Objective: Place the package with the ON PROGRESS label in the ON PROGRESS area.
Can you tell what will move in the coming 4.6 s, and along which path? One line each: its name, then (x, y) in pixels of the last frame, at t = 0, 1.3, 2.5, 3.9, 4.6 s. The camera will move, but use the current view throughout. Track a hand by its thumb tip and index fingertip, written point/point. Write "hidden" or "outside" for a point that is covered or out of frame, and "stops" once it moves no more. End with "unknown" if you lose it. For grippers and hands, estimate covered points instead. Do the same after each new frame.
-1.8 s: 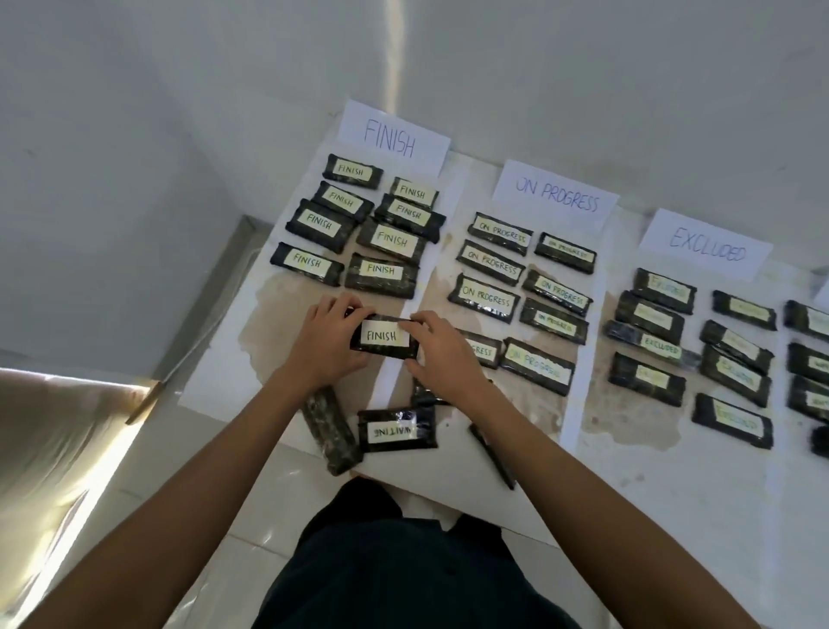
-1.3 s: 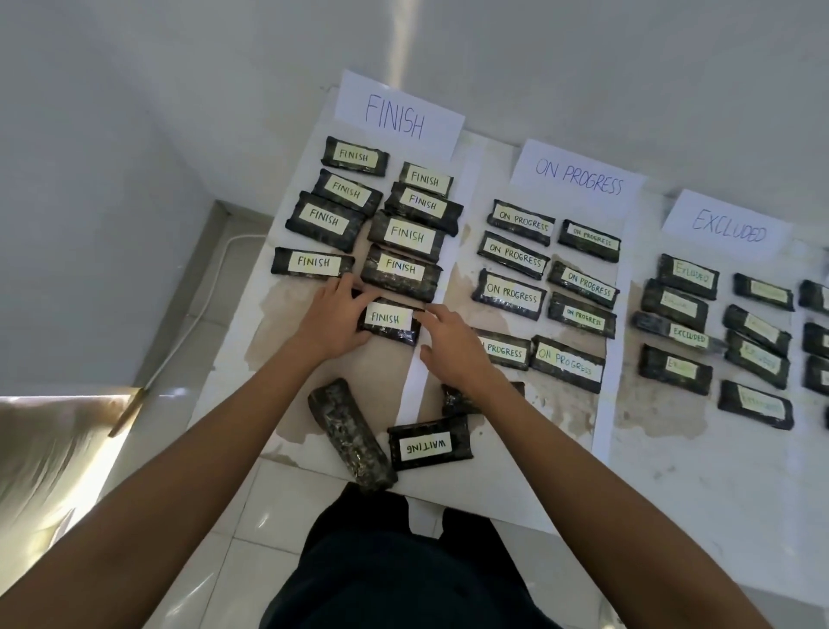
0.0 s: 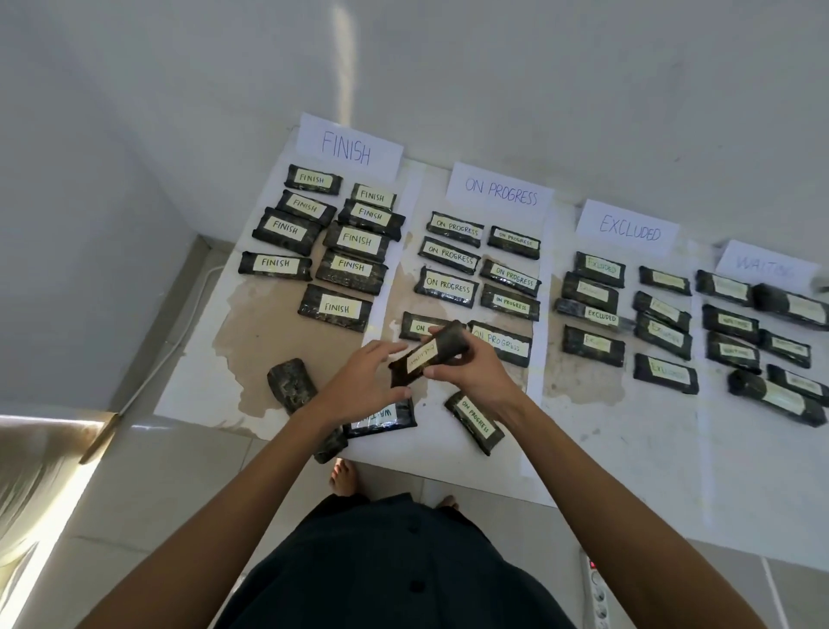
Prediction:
flat black package labeled EXCLUDED: (429, 354) (535, 409) (595, 385) stops
black package labeled ON PROGRESS: (474, 420) (474, 420) (474, 420) (483, 386) (486, 387)
black package labeled WAITING: (381, 418) (381, 418) (381, 418) (381, 418) (401, 392)
left hand: (411, 388)/(408, 342) (496, 404)/(525, 373) (580, 392)/(585, 368) (456, 402)/(470, 368) (415, 412)/(393, 352)
right hand: (423, 375)/(427, 340) (528, 396)/(532, 378) (601, 407)/(604, 389) (493, 402)/(488, 373) (411, 411)/(420, 370)

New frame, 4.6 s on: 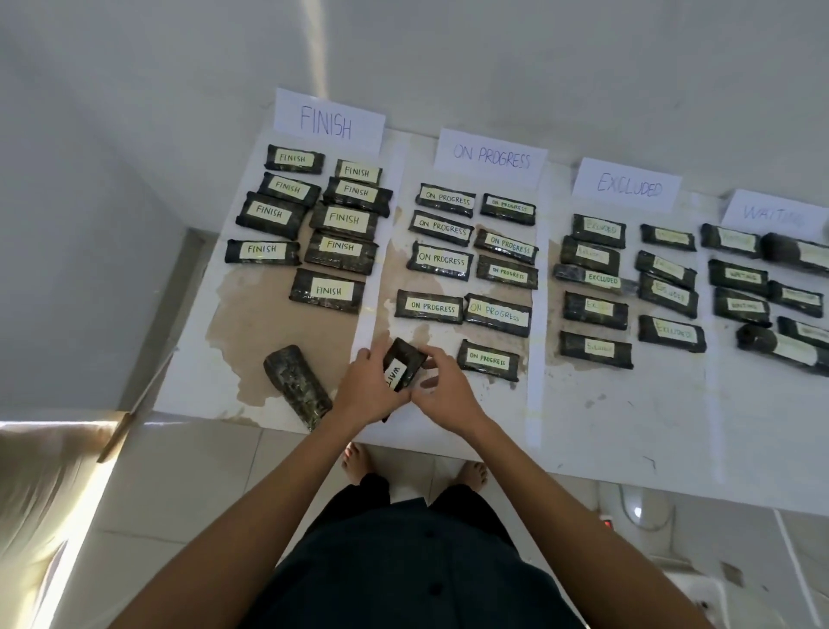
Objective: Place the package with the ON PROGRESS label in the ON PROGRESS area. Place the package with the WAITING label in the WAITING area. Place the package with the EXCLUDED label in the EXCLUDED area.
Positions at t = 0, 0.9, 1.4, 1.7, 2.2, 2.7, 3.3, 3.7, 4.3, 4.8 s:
black package labeled WAITING: (399, 371) (594, 368) (743, 381) stops
thick black package labeled EXCLUDED: (301, 386) (301, 386) (301, 386) (301, 386) (301, 386) (301, 386) (301, 386) (300, 386) (321, 376) (370, 357)
left hand: (415, 390)/(389, 331) (568, 367)/(565, 349) (731, 384)/(751, 378) (754, 392)/(756, 389) (756, 396)/(746, 373) (670, 381)/(662, 353) (409, 401)/(400, 373) (347, 413)/(300, 372) (276, 387)/(318, 363) (328, 366)/(334, 354)
right hand: (410, 389)/(417, 348) (634, 374)/(652, 362) (795, 389)/(804, 381) (794, 395)/(804, 383) (776, 398)/(788, 384) (687, 385)/(685, 356) (454, 405)/(439, 380) (361, 407)/(348, 384) (357, 373)/(339, 319) (397, 384)/(405, 345)

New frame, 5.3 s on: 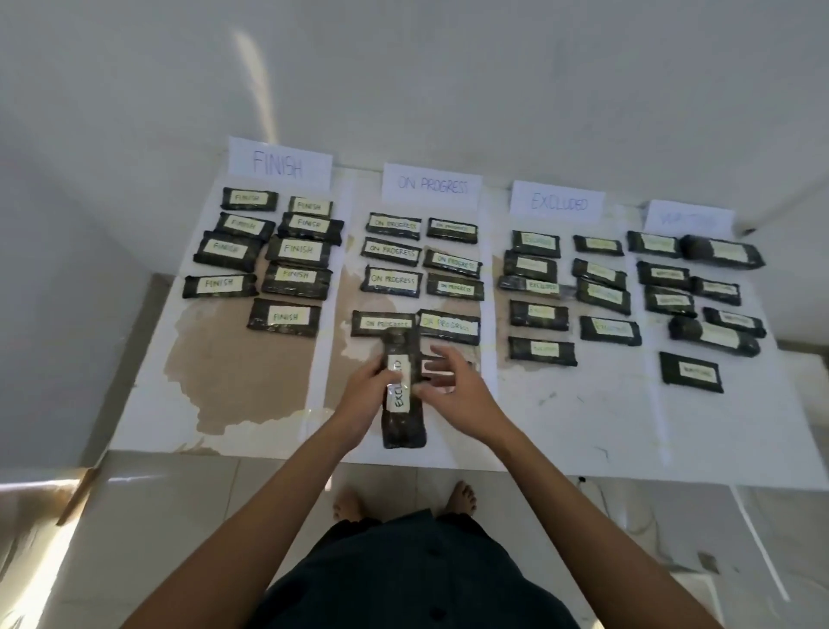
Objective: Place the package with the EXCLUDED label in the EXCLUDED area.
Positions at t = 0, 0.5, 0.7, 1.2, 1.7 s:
thick black package labeled EXCLUDED: (403, 386) (550, 370) (588, 377) (586, 391) (586, 387)
left hand: (397, 378)/(408, 360) (519, 397)/(524, 350) (558, 390)/(563, 351) (561, 403)/(559, 369) (546, 386)/(551, 357)
right hand: (412, 384)/(428, 348) (594, 372)/(595, 365) (629, 382)/(640, 372) (617, 404)/(622, 375) (613, 402)/(631, 368)

